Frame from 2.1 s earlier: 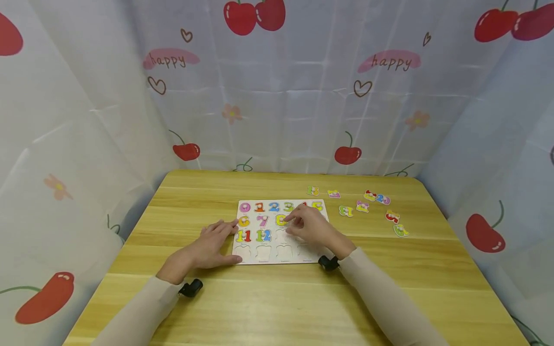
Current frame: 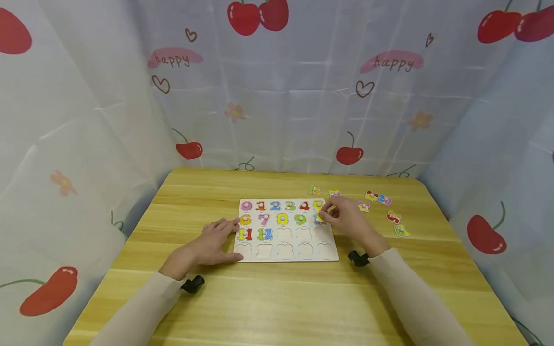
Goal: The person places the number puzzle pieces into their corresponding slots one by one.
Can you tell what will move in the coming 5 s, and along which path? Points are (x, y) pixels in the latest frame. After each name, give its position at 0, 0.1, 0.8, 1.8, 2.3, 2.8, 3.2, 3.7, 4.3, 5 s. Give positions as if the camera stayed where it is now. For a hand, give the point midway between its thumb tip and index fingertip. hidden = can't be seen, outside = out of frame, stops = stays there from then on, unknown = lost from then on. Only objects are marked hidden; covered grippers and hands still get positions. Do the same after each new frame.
yellow and green number 13 piece: (324, 213) (315, 217) (283, 233) stops
pink and yellow number 14 piece: (364, 207) (364, 207) (364, 207) (364, 207) (364, 207) (364, 207) (362, 205) (359, 206) (334, 211) (303, 233)
right hand: (324, 216) (314, 220) (284, 233) (289, 235) (322, 214) (364, 200) (362, 206) (361, 206) (334, 211) (307, 234)

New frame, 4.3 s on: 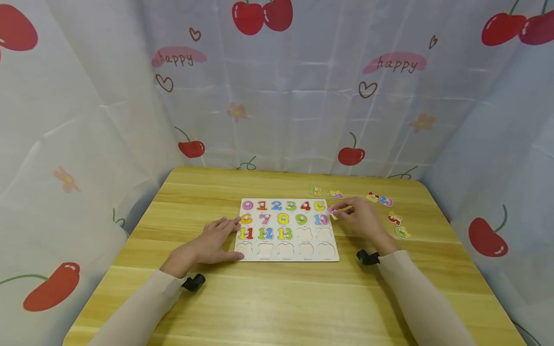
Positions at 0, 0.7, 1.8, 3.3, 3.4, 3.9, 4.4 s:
pink and yellow number 14 piece: (335, 211) (304, 233) stops
orange and red number 15 piece: hidden hidden hidden (392, 218) (390, 218) (367, 211) (335, 227)
right hand: (335, 212) (307, 234) (311, 234) (392, 217) (390, 216) (369, 212) (338, 227)

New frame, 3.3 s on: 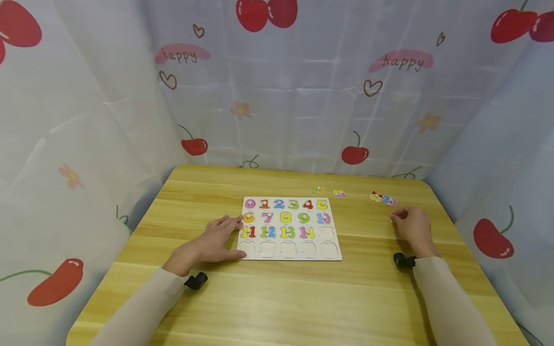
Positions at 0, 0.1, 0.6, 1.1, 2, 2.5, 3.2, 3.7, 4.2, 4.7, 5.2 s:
orange and red number 15 piece: (396, 218) (393, 218) (370, 211) (338, 226) (325, 233) stops
green and orange number 16 piece: (319, 189) (319, 189) (319, 189) (319, 189) (319, 189) (319, 189) (319, 189) (319, 189) (318, 191) (317, 189) (294, 206)
right hand: (396, 217) (394, 216) (373, 211) (341, 226) (326, 233) (326, 233) (328, 200) (320, 187) (320, 190) (318, 190) (293, 209)

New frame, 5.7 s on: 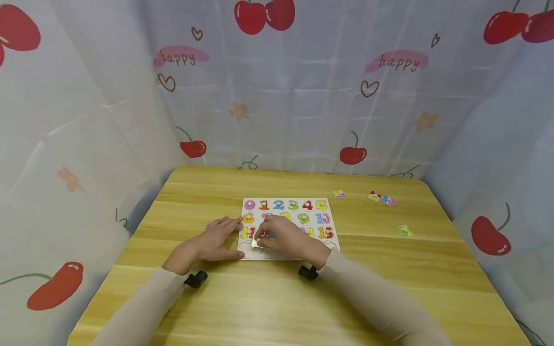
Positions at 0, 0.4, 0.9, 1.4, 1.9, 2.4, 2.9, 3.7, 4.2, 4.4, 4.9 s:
green and orange number 16 piece: (258, 242) (249, 247) stops
yellow and purple number 17 piece: (339, 194) (339, 194) (339, 194) (339, 194) (339, 194) hidden hidden (336, 196) (324, 201) (309, 205) (281, 238)
right hand: (260, 242) (250, 248) (247, 249) (249, 249) (272, 228) (315, 195) (338, 191) (339, 194) (324, 200) (313, 208) (283, 237)

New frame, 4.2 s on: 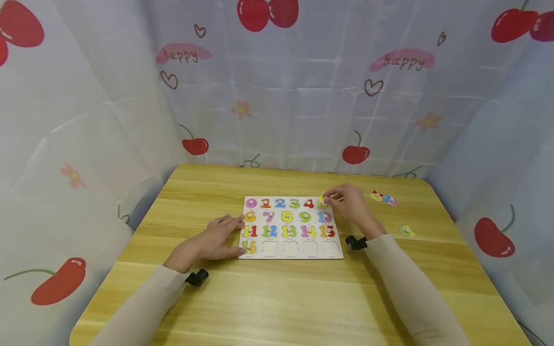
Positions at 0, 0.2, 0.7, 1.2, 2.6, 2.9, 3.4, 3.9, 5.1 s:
yellow and purple number 17 piece: (325, 200) (311, 205) (282, 237) (271, 248) stops
red and yellow number 18 piece: (377, 196) (377, 196) (377, 196) (377, 196) (377, 196) (377, 196) (377, 196) (367, 199) (359, 203)
right hand: (326, 200) (315, 207) (284, 236) (272, 248) (304, 220) (337, 200) (371, 195) (369, 200) (363, 203)

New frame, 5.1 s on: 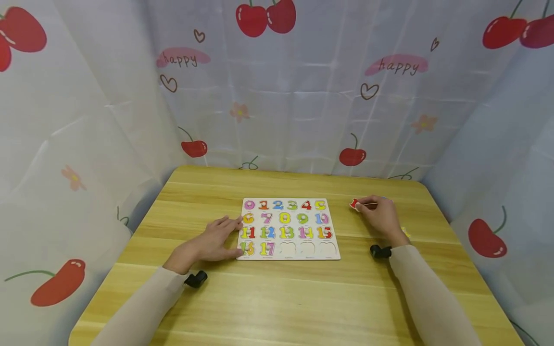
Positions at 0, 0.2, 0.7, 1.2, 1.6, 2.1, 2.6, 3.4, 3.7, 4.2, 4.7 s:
red and yellow number 18 piece: (356, 205) (347, 207) (313, 223) (292, 246) (288, 248) stops
yellow and green number 19 piece: (402, 232) (402, 232) (402, 232) (402, 232) (402, 232) (402, 232) (402, 232) (402, 232) (400, 232) (393, 232) (369, 225)
right hand: (360, 204) (351, 207) (316, 224) (294, 245) (290, 249) (289, 248) (328, 229) (402, 232) (400, 232) (394, 232) (372, 226)

